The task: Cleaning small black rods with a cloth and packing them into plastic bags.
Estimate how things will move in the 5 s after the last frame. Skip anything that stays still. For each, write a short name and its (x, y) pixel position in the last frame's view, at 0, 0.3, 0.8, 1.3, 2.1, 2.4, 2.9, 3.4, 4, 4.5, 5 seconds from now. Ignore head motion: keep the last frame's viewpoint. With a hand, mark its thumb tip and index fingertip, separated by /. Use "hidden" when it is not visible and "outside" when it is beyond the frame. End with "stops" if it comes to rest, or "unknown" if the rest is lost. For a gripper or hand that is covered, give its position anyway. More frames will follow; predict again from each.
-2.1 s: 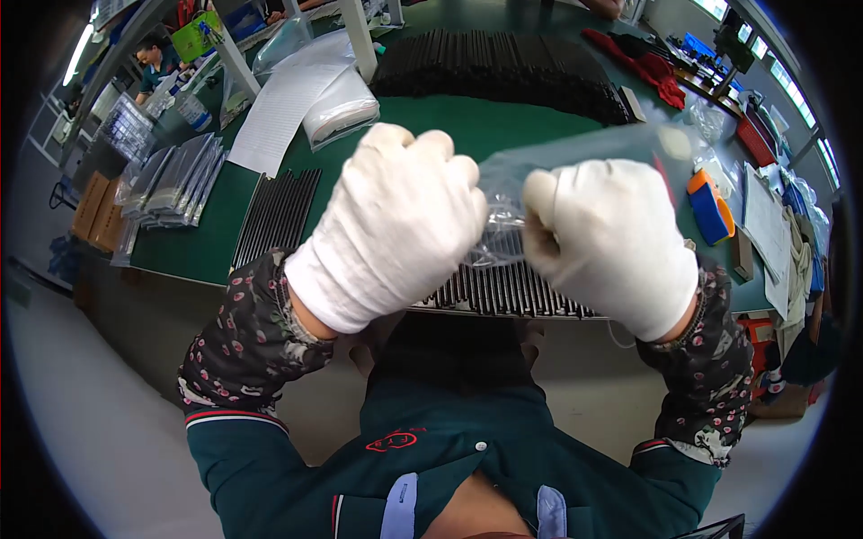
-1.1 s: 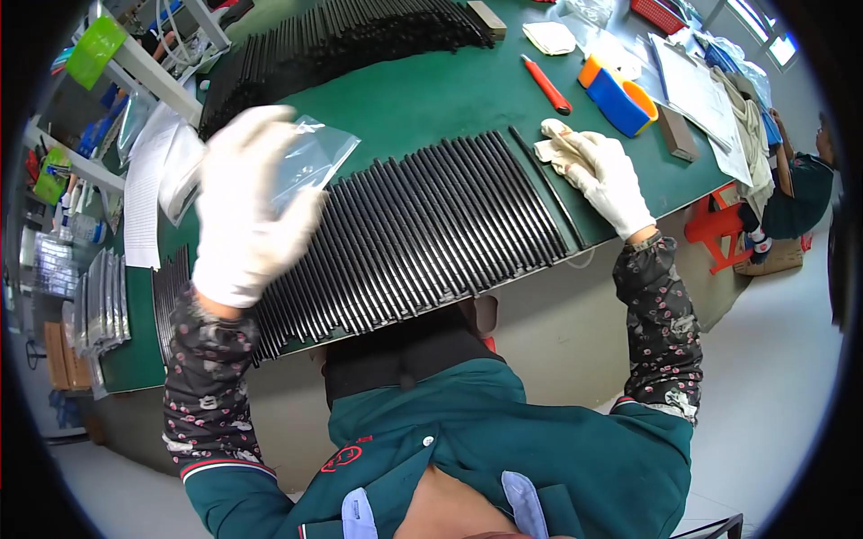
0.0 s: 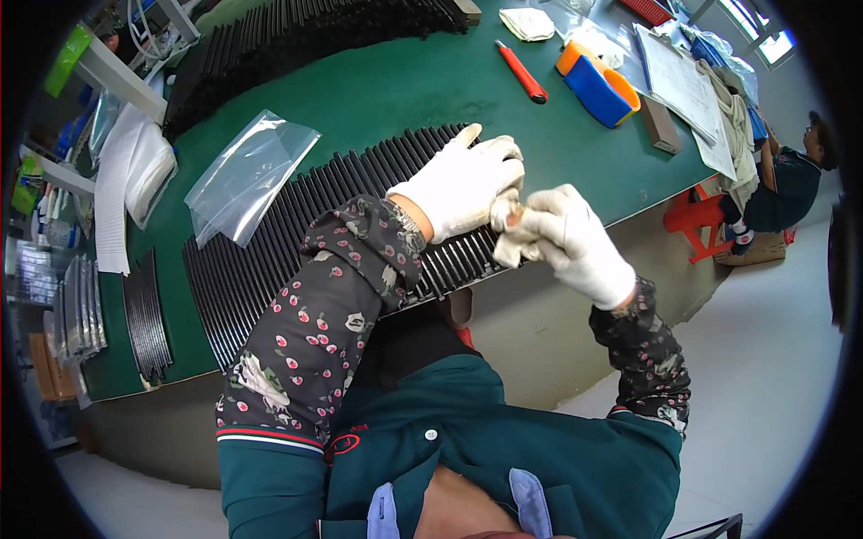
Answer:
stained off-white cloth: (512, 229) (530, 216) (484, 294) (442, 245) (440, 352) (411, 256) (376, 280) (371, 366) (317, 274) (353, 405) (300, 364)
left hand: (512, 195)/(509, 187) (510, 195)/(507, 185) (514, 199)/(509, 188) (460, 194)/(476, 151) (473, 197)/(480, 152) (420, 195)/(435, 141) (404, 210)/(415, 163) (407, 209)/(417, 160) (341, 247)/(351, 192) (341, 251)/(347, 198) (312, 243)/(316, 184)
right hand: (548, 244)/(531, 227) (542, 242)/(528, 220) (499, 309)/(486, 298) (472, 263)/(448, 240) (467, 346)/(442, 336) (451, 261)/(412, 240) (411, 305)/(392, 291) (404, 356)/(374, 347) (360, 286)/(320, 272) (373, 386)/(342, 377) (340, 353)/(293, 346)

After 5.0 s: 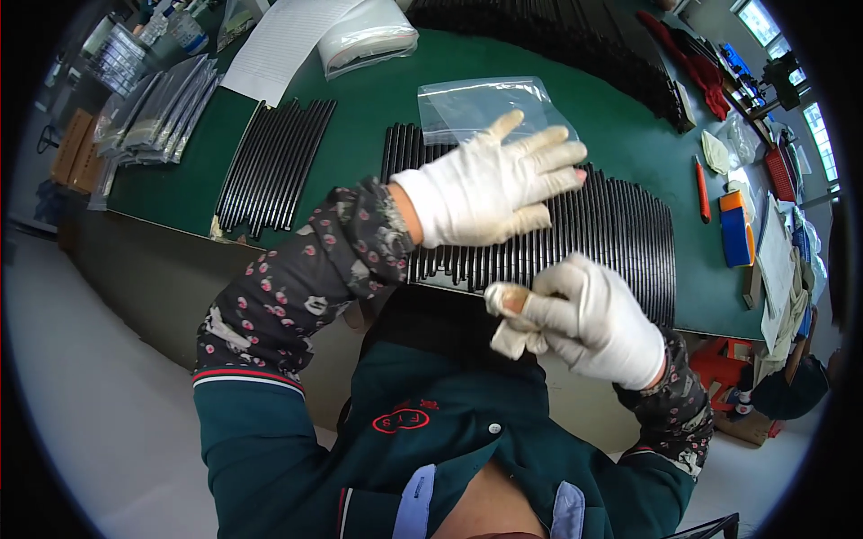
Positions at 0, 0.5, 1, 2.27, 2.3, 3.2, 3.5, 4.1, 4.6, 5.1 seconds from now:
clear plastic bag: (488, 105) (488, 105) (488, 105) (488, 105) (488, 105) (529, 113) (570, 98) (577, 92) stops
stained off-white cloth: (510, 319) (458, 251) (412, 346) (439, 326) (439, 364) (715, 244) (707, 245) stops
bundle of black rods: (485, 253) (485, 253) (485, 253) (485, 253) (485, 253) (485, 253) (485, 253) (467, 217) (466, 221) (483, 249)
left hand: (532, 214)/(571, 174) (468, 210)/(496, 173) (476, 209)/(505, 175) (459, 210)/(494, 175) (458, 211)/(494, 176) (457, 163)/(472, 126) (528, 149)/(533, 110) (433, 197)/(449, 142) (451, 168)/(454, 129) (373, 235)/(409, 162)
right hand: (528, 326)/(502, 298) (465, 283)/(449, 255) (430, 343)/(406, 314) (447, 344)/(433, 318) (453, 366)/(439, 341) (657, 253)/(679, 223) (603, 272)/(620, 223) (506, 276)/(509, 207) (478, 193)/(495, 141) (585, 264)/(584, 253)

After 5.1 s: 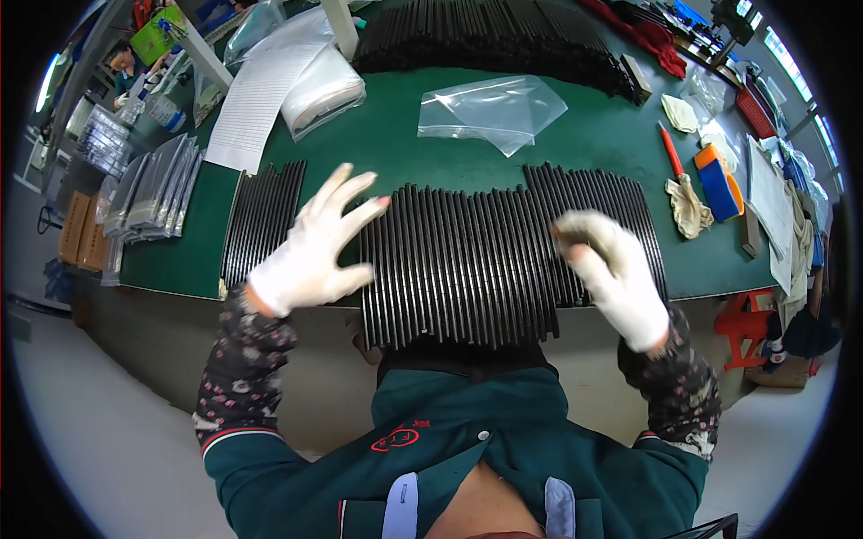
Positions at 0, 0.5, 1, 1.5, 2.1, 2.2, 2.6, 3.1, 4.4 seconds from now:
bundle of black rods: (458, 267) (450, 271) (501, 266) (503, 204) (461, 159) (474, 164) (466, 166) (465, 212) (485, 161)
left hand: (363, 273)/(381, 203) (358, 316)/(427, 269) (493, 319)/(530, 317) (512, 237)/(520, 173) (489, 215)/(483, 158) (493, 216)/(477, 153) (503, 191)/(480, 128) (496, 179)/(487, 125) (500, 217)/(494, 180)
right hand: (556, 261)/(555, 251) (526, 311)/(492, 329) (494, 352)/(475, 368) (563, 140)/(506, 287) (420, 191)/(431, 134) (423, 191)/(438, 135) (435, 208)/(434, 102) (392, 172)/(416, 157) (438, 183)/(449, 123)

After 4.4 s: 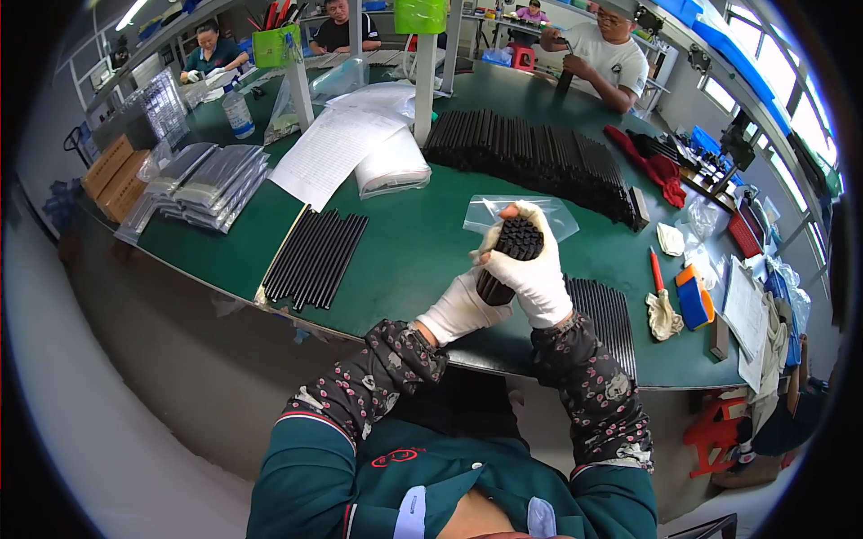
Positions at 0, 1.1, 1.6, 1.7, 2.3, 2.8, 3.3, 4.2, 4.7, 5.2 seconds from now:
clear plastic bag: (523, 213) (523, 213) (523, 213) (523, 213) (523, 213) (523, 213) (523, 213) (523, 221) (518, 213) (524, 270)
bundle of black rods: (510, 256) (513, 273) (514, 260) (514, 260) (512, 260) (512, 255) (500, 240) (486, 367) (497, 383) (494, 379)
left hand: (507, 303)/(509, 274) (547, 289)/(552, 258) (543, 283)/(548, 244) (540, 280)/(547, 242) (537, 272)/(540, 245) (509, 307)/(516, 275) (533, 264)/(535, 197) (474, 198)/(471, 191) (484, 231)/(478, 221) (474, 278)/(471, 275)
right hand: (476, 263)/(494, 221) (476, 321)/(473, 311) (484, 334)/(484, 326) (494, 355)/(494, 343) (505, 198)/(500, 221) (485, 263)/(501, 221) (462, 287)/(469, 251) (498, 421)/(473, 389) (511, 439)/(489, 410) (502, 438)/(482, 404)

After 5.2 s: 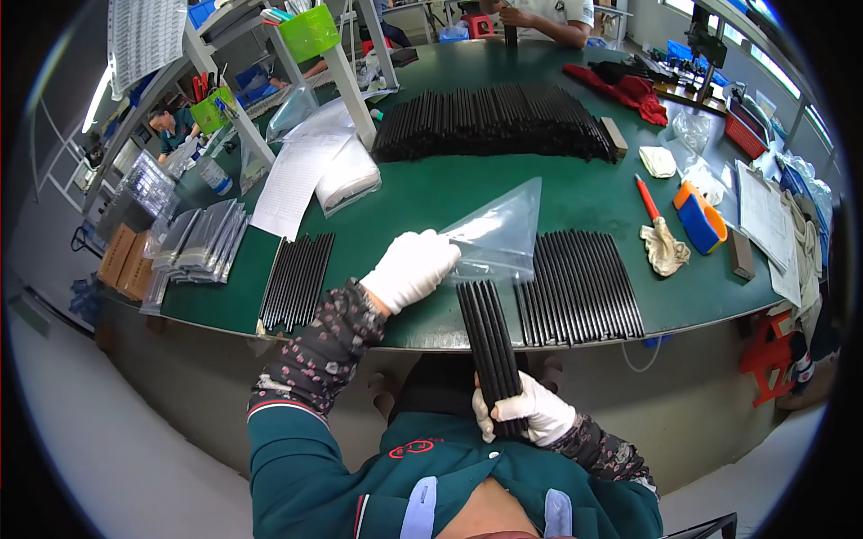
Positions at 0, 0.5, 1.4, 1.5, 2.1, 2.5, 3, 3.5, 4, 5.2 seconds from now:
clear plastic bag: (499, 239) (470, 294) (443, 284) (445, 286) (449, 290) (456, 292) (453, 323) stops
bundle of black rods: (492, 356) (505, 343) (462, 284) (452, 284) (447, 286) (443, 276) (436, 259) stops
smaller bundle of black rods: (577, 287) (577, 287) (577, 287) (577, 287) (577, 287) (577, 287) (580, 295) (546, 323) (561, 325) (546, 207)
left hand: (446, 260)/(444, 259) (415, 340)/(409, 339) (443, 358)/(439, 354) (444, 363)/(438, 361) (452, 380)/(445, 375) (465, 310)/(466, 296) (531, 328)/(576, 289) (522, 356)/(571, 313) (544, 357)/(587, 332) (533, 245)/(512, 151)
right hand: (494, 418)/(474, 385) (498, 403)/(477, 373) (460, 316)/(468, 270) (454, 334)/(454, 285) (444, 353)/(434, 298) (573, 335)/(574, 320) (619, 281)/(636, 283) (572, 352)/(585, 341) (595, 349)/(552, 368) (515, 245)/(525, 209)

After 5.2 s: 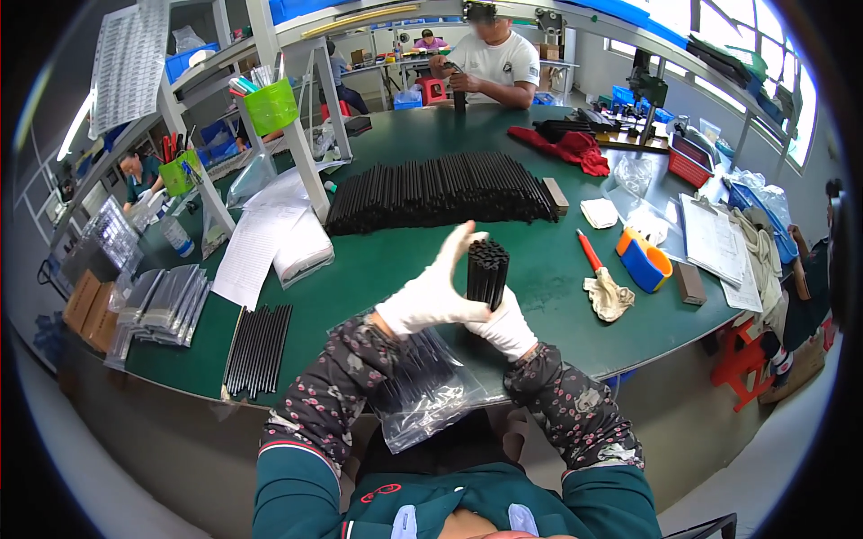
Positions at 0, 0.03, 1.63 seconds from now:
smaller bundle of black rods: (487, 274) (483, 273) (532, 280)
left hand: (476, 310)/(453, 223) (486, 304)/(464, 225) (500, 335)/(494, 307)
right hand: (459, 311)/(467, 277) (457, 312)/(463, 278) (500, 283)/(512, 254)

